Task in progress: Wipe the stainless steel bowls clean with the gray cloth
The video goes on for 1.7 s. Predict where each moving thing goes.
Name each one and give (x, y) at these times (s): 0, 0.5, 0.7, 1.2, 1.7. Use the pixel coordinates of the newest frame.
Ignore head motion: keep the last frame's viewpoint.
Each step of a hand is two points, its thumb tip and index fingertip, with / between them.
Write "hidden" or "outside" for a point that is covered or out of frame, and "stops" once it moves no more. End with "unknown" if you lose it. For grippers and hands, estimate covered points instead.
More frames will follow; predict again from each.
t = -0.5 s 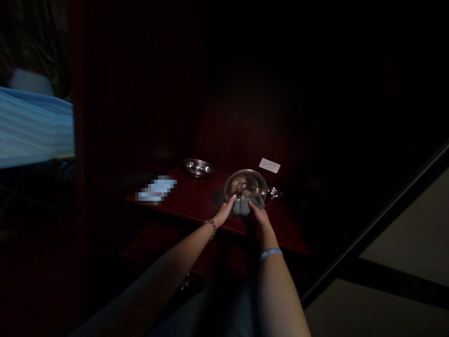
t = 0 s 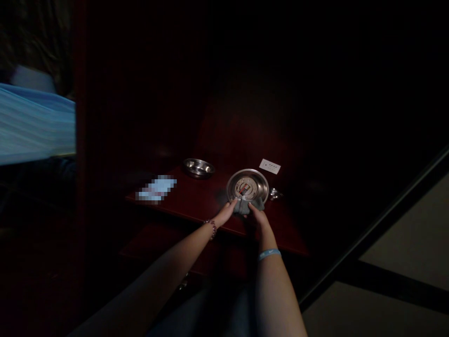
left hand: (239, 198)/(242, 203) (233, 194)/(236, 193) (240, 198)/(241, 197) (236, 196)/(238, 198) (243, 201)/(244, 198)

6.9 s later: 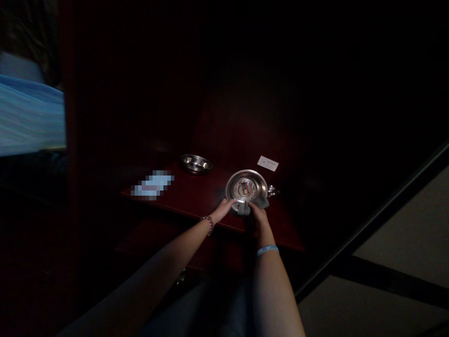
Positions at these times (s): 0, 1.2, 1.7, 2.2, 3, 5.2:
left hand: (237, 199)/(239, 197) (232, 192)/(235, 193) (243, 202)/(243, 198) (237, 195)/(238, 198) stops
right hand: (249, 204)/(250, 204) (252, 202)/(252, 201) (249, 201)/(250, 201) (243, 202)/(242, 202) stops

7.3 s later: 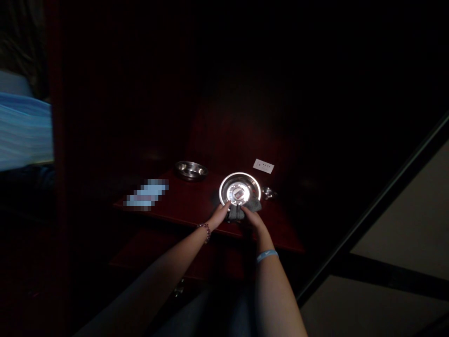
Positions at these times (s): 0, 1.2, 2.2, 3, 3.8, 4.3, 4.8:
right hand: (240, 206)/(240, 203) (250, 205)/(251, 208) (244, 203)/(244, 202) (246, 204)/(245, 204) stops

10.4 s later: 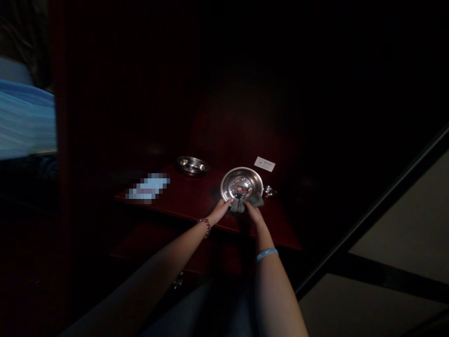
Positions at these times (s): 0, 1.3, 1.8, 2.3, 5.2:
right hand: (244, 202)/(242, 202) (246, 204)/(245, 203) (251, 203)/(252, 204) (247, 204)/(247, 203) (248, 206)/(248, 204)

